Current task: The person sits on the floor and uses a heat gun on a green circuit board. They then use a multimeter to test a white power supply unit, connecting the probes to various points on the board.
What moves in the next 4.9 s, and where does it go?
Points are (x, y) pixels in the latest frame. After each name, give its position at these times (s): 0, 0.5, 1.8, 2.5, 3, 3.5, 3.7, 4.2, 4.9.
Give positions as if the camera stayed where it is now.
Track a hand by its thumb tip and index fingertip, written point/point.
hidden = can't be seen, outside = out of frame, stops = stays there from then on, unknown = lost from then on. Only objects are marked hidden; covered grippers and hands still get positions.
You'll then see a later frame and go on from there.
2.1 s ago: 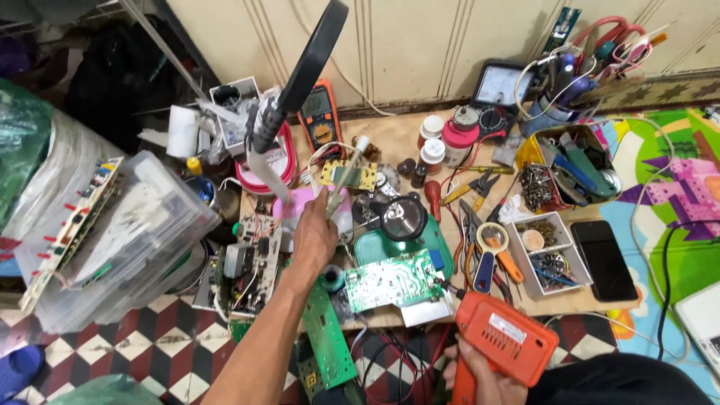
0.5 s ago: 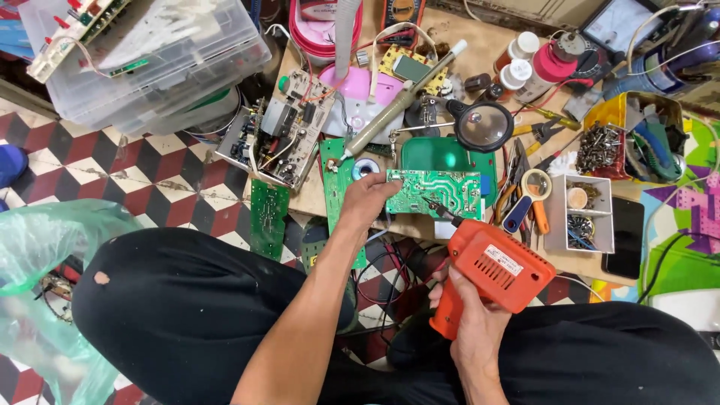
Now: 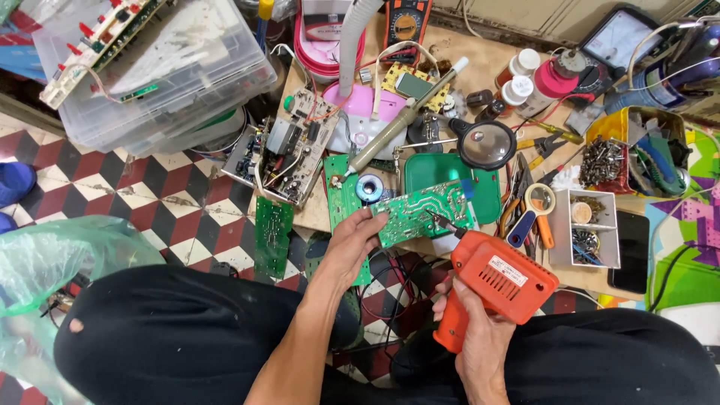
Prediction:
orange soldering gun: (498, 279) (514, 280) (481, 276) (483, 276) (484, 278) (485, 279) (485, 278) (476, 258) (462, 242)
green and white circuit board with heatsink: (424, 214) (418, 212) (433, 193) (437, 195) (437, 196) (436, 196) (436, 195) (431, 193) (428, 186)
left hand: (387, 218)/(376, 219) (381, 220)/(371, 217) (390, 220)/(390, 218) (393, 224)/(393, 220) (390, 219)/(394, 217) (386, 214)/(400, 209) (384, 212)/(398, 210) (377, 202)/(389, 203) (376, 195)/(396, 192)
right hand: (461, 279)/(457, 271) (474, 279)/(470, 270) (447, 278)/(444, 272) (448, 281)/(446, 275) (449, 282)/(447, 274) (449, 283)/(448, 278) (450, 283)/(447, 278) (443, 267)/(439, 260) (431, 252)/(430, 250)

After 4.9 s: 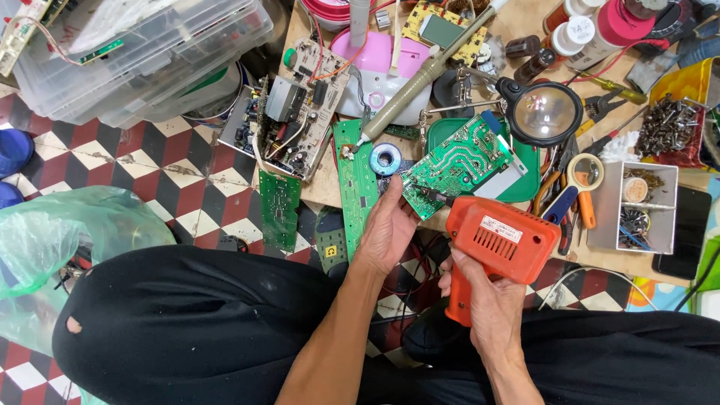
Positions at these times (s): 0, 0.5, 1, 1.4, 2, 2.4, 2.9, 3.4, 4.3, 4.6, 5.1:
orange soldering gun: (498, 241) (499, 238) (502, 240) (581, 254) (677, 227) (668, 232) stops
green and white circuit board with heatsink: (458, 165) (456, 166) (459, 167) (460, 176) (462, 177) (453, 191) (503, 277) (523, 259) (459, 229) (434, 215) (428, 208)
left hand: (397, 178)/(419, 172) (395, 179)/(408, 177) (398, 177)/(418, 170) (402, 181)/(408, 183) (424, 195)/(411, 197) (421, 213)/(406, 210) (454, 336)/(475, 332) (436, 286)/(443, 261) (449, 256)/(423, 240) (427, 236)/(427, 226) (418, 235)/(407, 223)
right hand: (459, 248)/(458, 244) (458, 247)/(455, 241) (462, 248)/(460, 240) (539, 253)/(514, 262) (654, 217)/(634, 226) (574, 249)/(560, 239) (521, 247)/(497, 233) (542, 247)/(531, 220) (550, 229)/(521, 203) (571, 155)/(564, 157) (562, 144)/(571, 151)

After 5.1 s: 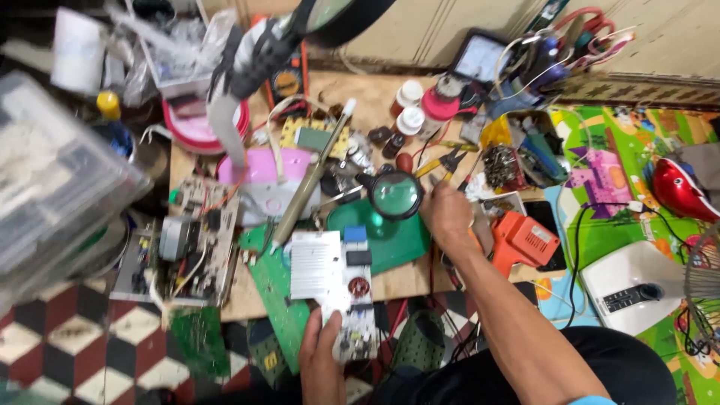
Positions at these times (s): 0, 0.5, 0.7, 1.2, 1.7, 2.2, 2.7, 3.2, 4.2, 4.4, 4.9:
green and white circuit board with heatsink: (340, 285) (347, 275) (352, 274) (349, 270) (350, 271) (351, 272) (351, 271) (357, 276) stops
thin metal tweezers: hidden (451, 295) (412, 337) (400, 340) (398, 338) (396, 339) (395, 338) (394, 339) (392, 339) (392, 340) (425, 331)
left hand: (336, 315)/(327, 303) (346, 314)/(333, 298) (348, 312)/(336, 293) (342, 307)/(341, 291) (343, 307)/(340, 291) (343, 307)/(340, 292) (344, 307)/(339, 292) (352, 305)/(341, 290) (350, 305)/(342, 290) (347, 305)/(341, 292) (345, 310)/(342, 294)
right hand: (430, 193)/(439, 196) (471, 275)/(476, 276) (425, 348)/(414, 339) (413, 343)/(402, 334) (411, 342)/(400, 338) (407, 341)/(396, 339) (408, 338)/(394, 332) (403, 339)/(392, 336) (397, 341)/(387, 341) (398, 341)/(388, 342) (406, 334)/(401, 337)

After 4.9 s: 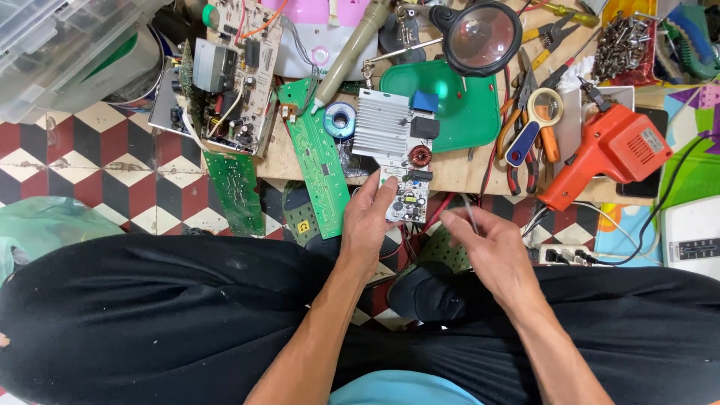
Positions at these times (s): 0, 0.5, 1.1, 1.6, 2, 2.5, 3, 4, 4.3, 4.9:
green and white circuit board with heatsink: (402, 152) (406, 152) (409, 152) (409, 150) (407, 149) (405, 149) (389, 145) (395, 146) stops
thin metal tweezers: (471, 217) (464, 231) (465, 231) (469, 228) (466, 227) (466, 227) (451, 254) (411, 252) (404, 245) (407, 236)
left hand: (385, 184)/(384, 170) (389, 183)/(386, 168) (397, 183)/(395, 164) (395, 182)/(391, 164) (395, 182)/(390, 165) (390, 180)/(390, 164) (398, 179)/(390, 168) (412, 182)/(385, 177) (413, 182)/(405, 169) (411, 181)/(388, 178)
right hand: (449, 216)/(442, 219) (425, 216)/(424, 218) (427, 217)/(427, 220) (430, 213)/(428, 217) (428, 214)/(427, 216) (428, 214)/(423, 215) (449, 235)/(435, 227) (421, 233)/(397, 238) (415, 227)/(400, 233) (425, 216)/(403, 215)

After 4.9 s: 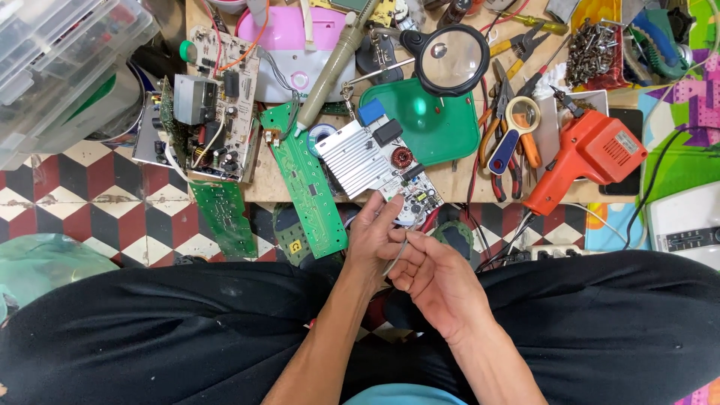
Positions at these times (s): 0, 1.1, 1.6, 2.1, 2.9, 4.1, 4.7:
thin metal tweezers: (397, 254) (406, 248) (416, 242) (424, 238) (425, 228) (436, 226) (436, 226)
left hand: (397, 199)/(375, 195) (401, 194)/(395, 210) (416, 194)/(415, 201) (414, 193)/(415, 202) (412, 188)/(414, 203) (385, 198)/(388, 217) (381, 171)/(369, 180)
right hand: (412, 233)/(391, 234) (411, 227)/(392, 231) (427, 222)/(408, 224) (434, 220)/(413, 221) (431, 213)/(414, 220) (444, 209)/(423, 212) (446, 207)/(425, 210)

